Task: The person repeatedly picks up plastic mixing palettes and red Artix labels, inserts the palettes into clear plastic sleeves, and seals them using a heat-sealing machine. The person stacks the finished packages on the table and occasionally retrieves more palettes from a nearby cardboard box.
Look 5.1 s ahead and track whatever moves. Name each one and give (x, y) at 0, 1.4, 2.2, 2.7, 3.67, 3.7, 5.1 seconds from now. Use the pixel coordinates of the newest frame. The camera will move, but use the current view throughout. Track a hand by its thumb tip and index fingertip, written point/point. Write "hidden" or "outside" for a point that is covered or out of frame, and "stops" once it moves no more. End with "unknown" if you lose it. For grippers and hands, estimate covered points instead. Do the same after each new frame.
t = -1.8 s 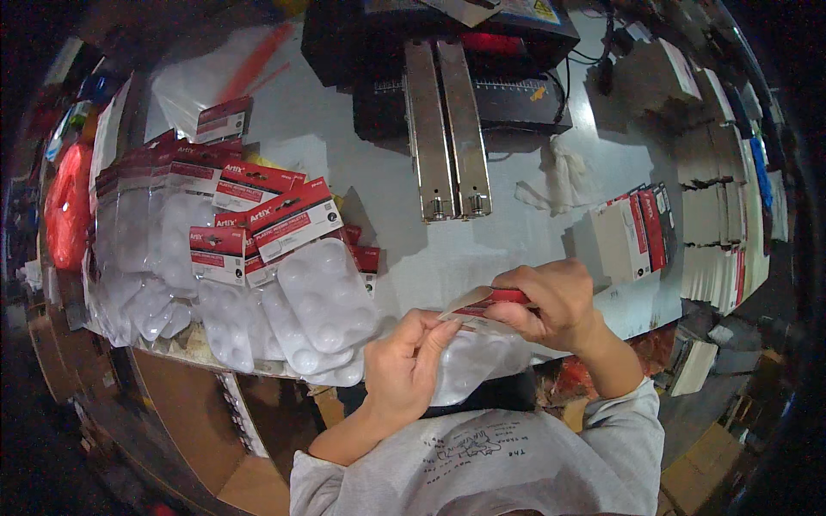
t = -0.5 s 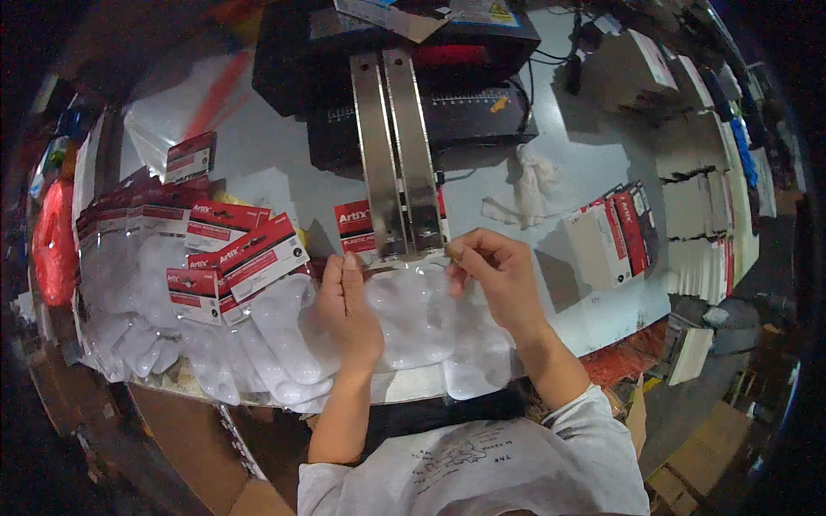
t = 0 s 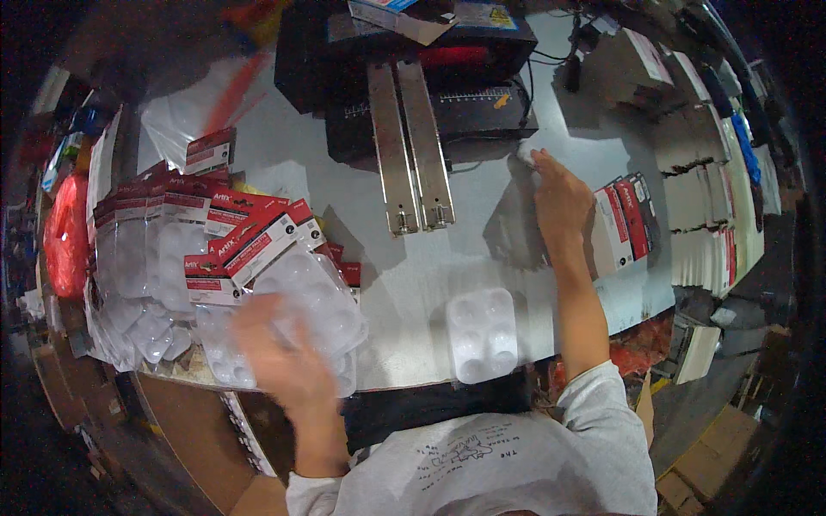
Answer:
bagged palette with red Artix label: hidden (451, 344) (420, 310) (420, 302) (313, 287) (342, 260) (342, 260)
bagged palette with red Artix label: hidden hidden (482, 343) (482, 343) (482, 343) (482, 343) (458, 344)
left hand: (304, 303)/(280, 293) (431, 329)/(423, 328) (374, 310)/(383, 310) (369, 292)/(379, 300) (316, 270)/(306, 260) (324, 275)/(305, 260) (445, 325)/(438, 325)
right hand: (544, 178)/(540, 152) (456, 319)/(477, 293) (480, 304)/(472, 310) (472, 285)/(470, 296) (603, 208)/(631, 184) (607, 204)/(650, 178) (471, 309)/(471, 292)

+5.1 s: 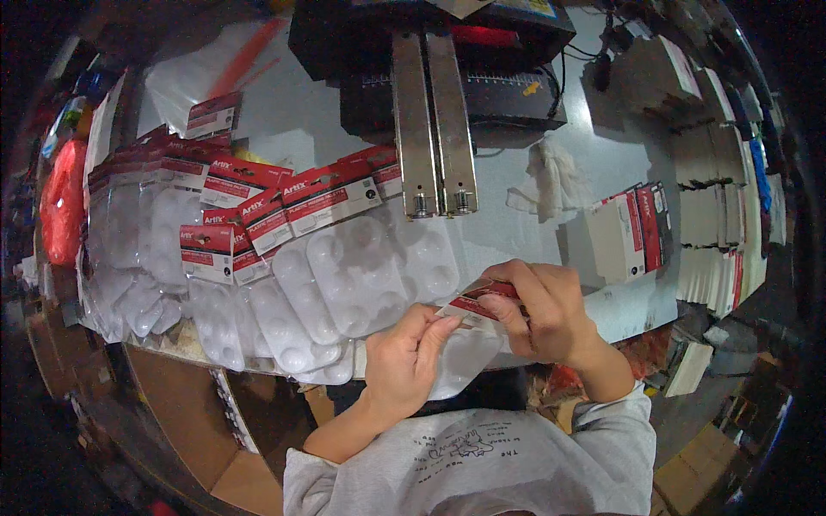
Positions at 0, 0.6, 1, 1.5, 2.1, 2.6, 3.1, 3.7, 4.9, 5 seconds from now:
bagged palette with red Artix label: (351, 252) (351, 252) (351, 252) (351, 252) (351, 252) (351, 252) (351, 252) (269, 304) (303, 327) (283, 363)
bagged palette with red Artix label: (465, 342) (446, 304) (442, 308) (426, 290) (426, 286) (425, 279) (424, 252) (363, 242) (380, 326) (339, 320)
left hand: (451, 319)/(443, 318) (403, 291)/(404, 304) (394, 298)/(405, 307) (371, 265)/(382, 290) (372, 267)/(389, 270) (378, 261)/(384, 271) (373, 221)/(377, 236) (257, 282)/(187, 275) (307, 324)/(229, 309) (315, 329)/(232, 306)
right hand: (481, 305)/(484, 287) (503, 284)/(497, 291) (497, 304)/(490, 312) (482, 271)/(474, 279) (482, 272)/(474, 265) (476, 264)/(478, 263) (477, 228)/(472, 230) (423, 253)/(451, 222) (392, 360)/(407, 302) (362, 357)/(379, 318)

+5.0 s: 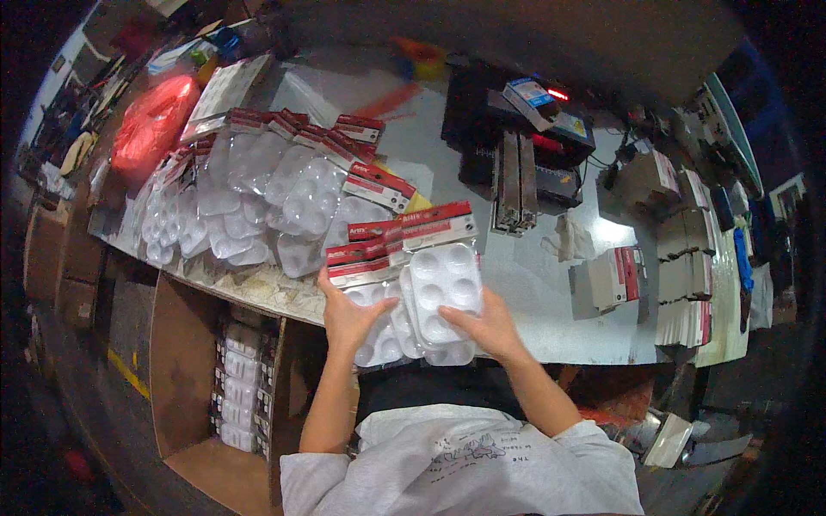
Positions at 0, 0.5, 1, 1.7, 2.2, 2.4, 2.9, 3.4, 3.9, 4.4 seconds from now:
bagged palette with red Artix label: (374, 307) (378, 307) (392, 320) (374, 334) hidden hidden hidden hidden hidden hidden
bagged palette with red Artix label: (443, 273) (422, 272) (455, 269) (509, 300) (484, 346) (512, 346) (493, 313) (390, 225) (481, 326) (394, 204)
bagged palette with red Artix label: (359, 217) (359, 217) (359, 217) (359, 217) (359, 217) (359, 217) (359, 217) (340, 216) hidden hidden
left hand: (393, 301)/(327, 264) (403, 310)/(369, 282) (394, 311)/(390, 302) (382, 334)/(373, 317) (473, 375)/(421, 284) (475, 356)/(433, 257) (481, 358)/(450, 258) (383, 237)/(363, 213) (456, 361)/(411, 256) (386, 213)/(362, 182)
right hand: (443, 311)/(453, 295) (421, 324)/(462, 253) (449, 314)/(497, 255) (492, 348)/(508, 317) (503, 393)/(493, 328) (526, 279)/(493, 259) (476, 350)/(479, 296) (390, 241)/(385, 233) (471, 332)/(470, 296) (397, 221)/(393, 214)

